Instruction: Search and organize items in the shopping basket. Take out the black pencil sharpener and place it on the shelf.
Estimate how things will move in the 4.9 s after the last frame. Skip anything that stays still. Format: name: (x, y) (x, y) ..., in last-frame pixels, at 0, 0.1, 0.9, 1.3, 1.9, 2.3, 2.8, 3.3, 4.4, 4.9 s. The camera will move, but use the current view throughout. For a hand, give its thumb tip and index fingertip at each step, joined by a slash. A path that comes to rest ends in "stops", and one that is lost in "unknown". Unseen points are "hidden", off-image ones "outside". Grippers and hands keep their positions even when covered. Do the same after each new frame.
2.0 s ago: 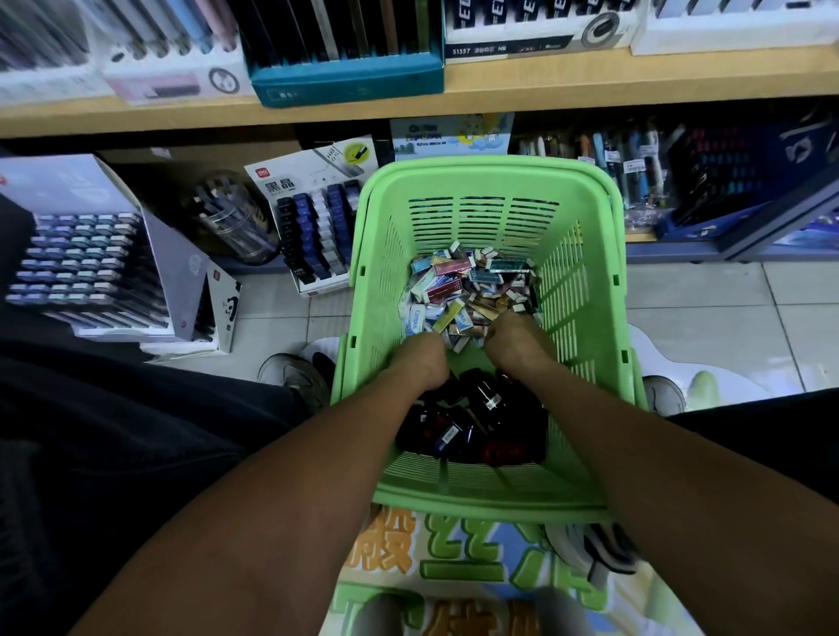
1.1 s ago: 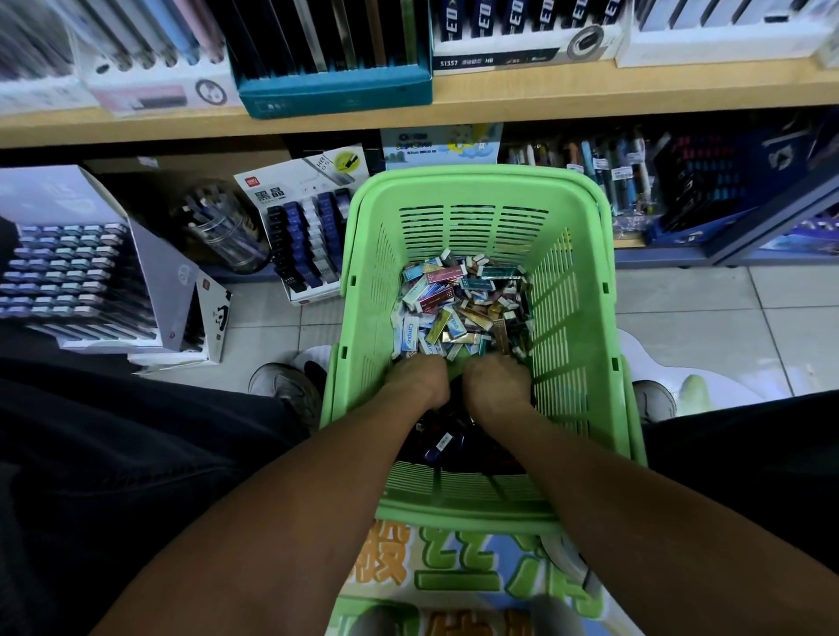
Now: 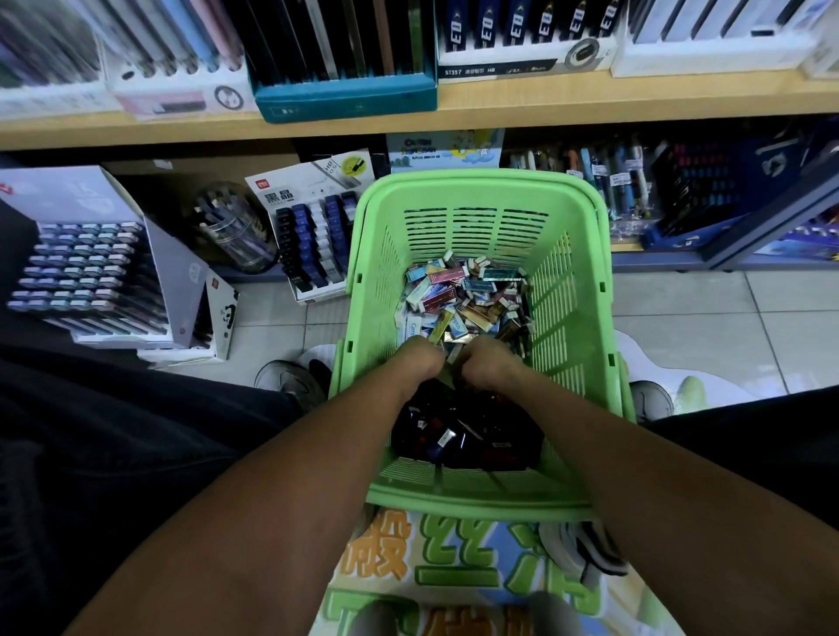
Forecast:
green plastic shopping basket: (480, 340) (480, 340) (480, 340) (482, 347) (470, 365) (522, 386) (507, 352) (509, 345) stops
left hand: (432, 358)/(433, 363) (436, 356)/(434, 358) (438, 319)/(440, 311) (364, 311)/(342, 266) (358, 327)/(359, 296) (419, 276)/(447, 228) (449, 237)/(488, 197) (377, 319)/(405, 268) (435, 380)/(448, 348) (442, 334)/(435, 316)
right hand: (470, 373)/(459, 378) (468, 358)/(457, 353) (486, 280)/(463, 249) (514, 267)/(479, 195) (510, 270)/(458, 192) (536, 269)/(494, 199) (559, 247)/(553, 199) (542, 328)/(519, 281) (478, 378)/(471, 369) (485, 344)/(478, 335)

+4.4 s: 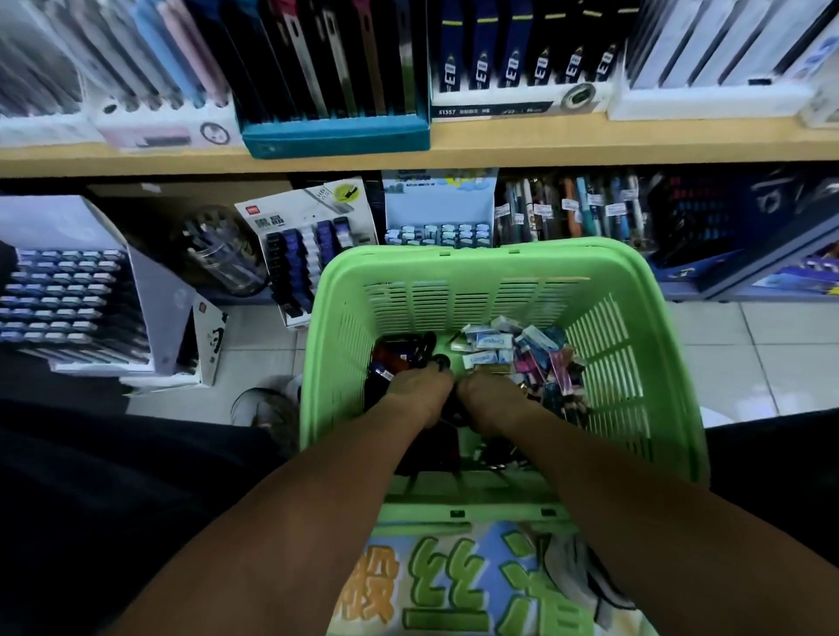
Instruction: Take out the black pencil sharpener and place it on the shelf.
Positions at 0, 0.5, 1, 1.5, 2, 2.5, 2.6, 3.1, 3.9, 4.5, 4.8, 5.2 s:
black pencil sharpener with white label: hidden (472, 360) (559, 229) hidden hidden hidden hidden hidden hidden hidden hidden hidden
black pencil sharpener with white label: hidden (430, 347) (473, 235) outside hidden hidden hidden hidden hidden hidden hidden hidden
left hand: (427, 412)/(441, 378) (434, 368)/(428, 349) (482, 275)/(470, 230) outside unknown
right hand: (471, 410)/(463, 399) (478, 379)/(471, 370) (536, 265)/(519, 214) unknown

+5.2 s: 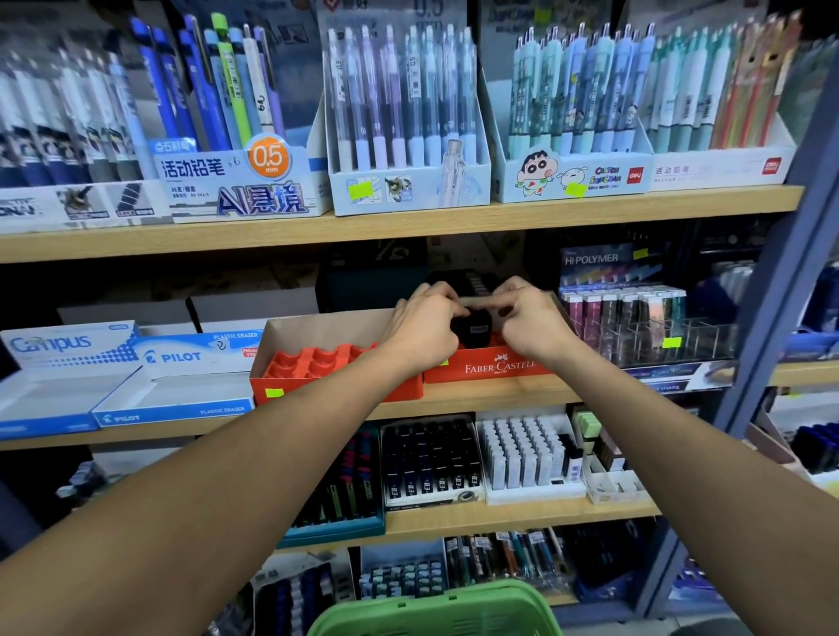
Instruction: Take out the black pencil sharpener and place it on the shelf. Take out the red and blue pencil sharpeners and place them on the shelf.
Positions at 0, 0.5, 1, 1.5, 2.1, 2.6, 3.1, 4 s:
left hand: (437, 328)/(468, 308) (429, 477)/(440, 468) outside outside outside outside outside outside
right hand: (509, 318)/(471, 302) (458, 471)/(444, 467) outside outside outside outside outside outside

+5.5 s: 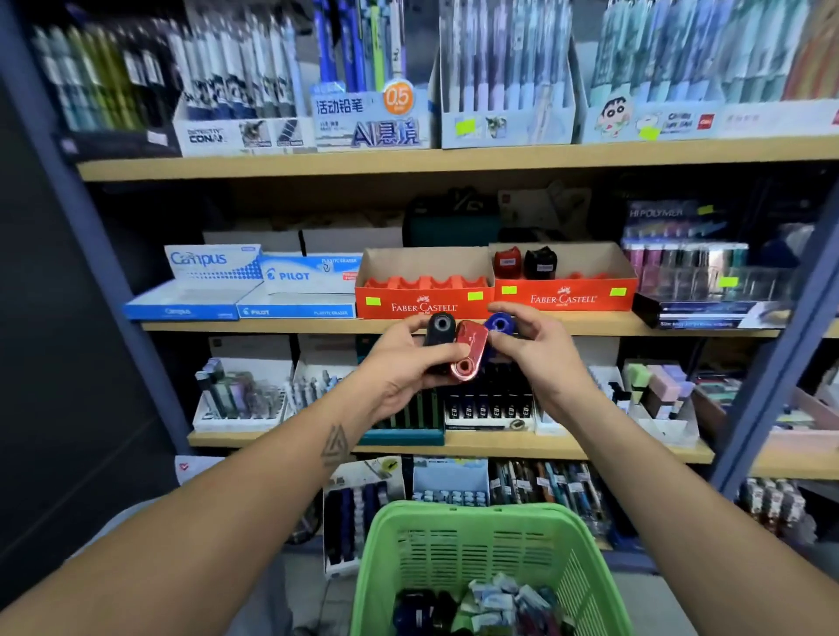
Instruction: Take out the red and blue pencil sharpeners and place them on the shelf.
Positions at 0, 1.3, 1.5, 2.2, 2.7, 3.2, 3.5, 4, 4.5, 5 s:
blue pencil sharpener: (499, 327) (381, 256) (381, 263) stops
red pencil sharpener: (468, 349) (360, 244) (359, 242) (393, 239) (410, 261) (410, 269) (410, 266) stops
black oval pencil sharpener: (439, 336) (334, 232) (332, 231) (360, 231) (360, 239) (375, 241) (406, 241) (440, 259) stops
left hand: (468, 353)/(451, 326) (357, 243)/(349, 230) (356, 241)/(348, 229) (378, 234)/(377, 229) (367, 244)/(355, 231) (376, 262)/(379, 238) (400, 260)/(399, 234) (423, 294)/(420, 288) (424, 291)/(429, 278) (469, 475)/(477, 478)
right hand: (488, 335)/(486, 305) (387, 248)/(383, 230) (381, 254)/(375, 240) (398, 247)/(399, 226) (410, 248)/(407, 230) (411, 246)/(403, 239) (411, 224)/(406, 215) (441, 245)/(437, 229) (438, 248)/(433, 233) (492, 471)/(483, 466)

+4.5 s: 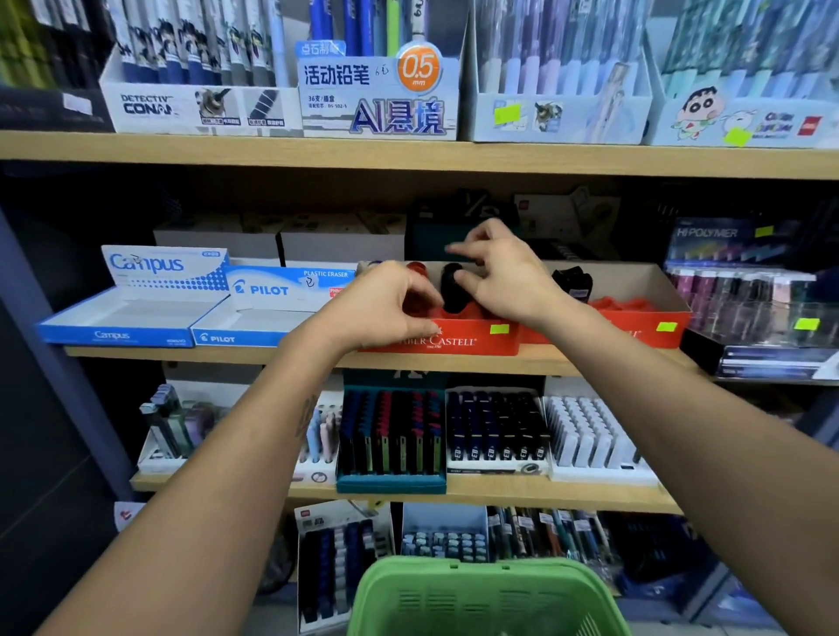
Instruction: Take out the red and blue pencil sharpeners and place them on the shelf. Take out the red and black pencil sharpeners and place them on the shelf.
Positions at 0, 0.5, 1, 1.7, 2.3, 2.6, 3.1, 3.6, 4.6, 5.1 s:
black oval pencil sharpener: hidden hidden hidden hidden hidden hidden hidden (500, 624) (568, 437) (578, 342)
red pencil sharpener: hidden hidden hidden hidden hidden hidden outside outside (516, 457) (526, 369)
left hand: (439, 326)/(445, 309) (486, 555)/(496, 559) outside outside outside outside outside (461, 624)/(462, 607) (521, 421)/(531, 424) (524, 334)/(530, 335)
right hand: (456, 269)/(448, 249) (515, 549)/(501, 539) outside outside outside outside outside (503, 609)/(493, 600) (570, 426)/(561, 413) (569, 356)/(561, 332)

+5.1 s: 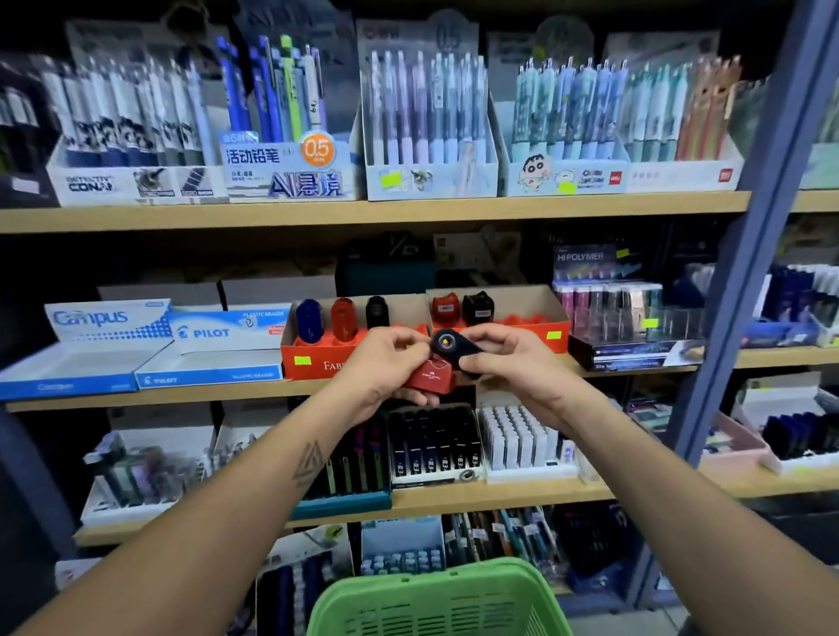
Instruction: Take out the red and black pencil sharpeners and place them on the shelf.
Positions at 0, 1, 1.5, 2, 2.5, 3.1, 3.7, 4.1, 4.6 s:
black oval pencil sharpener: (454, 348) (359, 313) (363, 313) (364, 315) (365, 315) (360, 326) stops
red pencil sharpener: (430, 376) (309, 317) (319, 323) (305, 313) (294, 304) (333, 313) (356, 286) (344, 298) (341, 321)
left hand: (425, 347)/(433, 348) (301, 285)/(299, 290) (314, 292)/(312, 294) (298, 282)/(294, 282) (283, 279)/(282, 284) (320, 286)/(326, 292) (280, 283)/(280, 282) (280, 281)/(281, 284) (294, 290)/(288, 287)
right hand: (458, 361)/(452, 342) (362, 296)/(367, 292) (376, 308)/(369, 299) (371, 304)/(371, 287) (372, 302)/(373, 287) (361, 286)/(363, 290) (355, 305)/(357, 266) (340, 295)/(336, 272) (338, 312)/(336, 293)

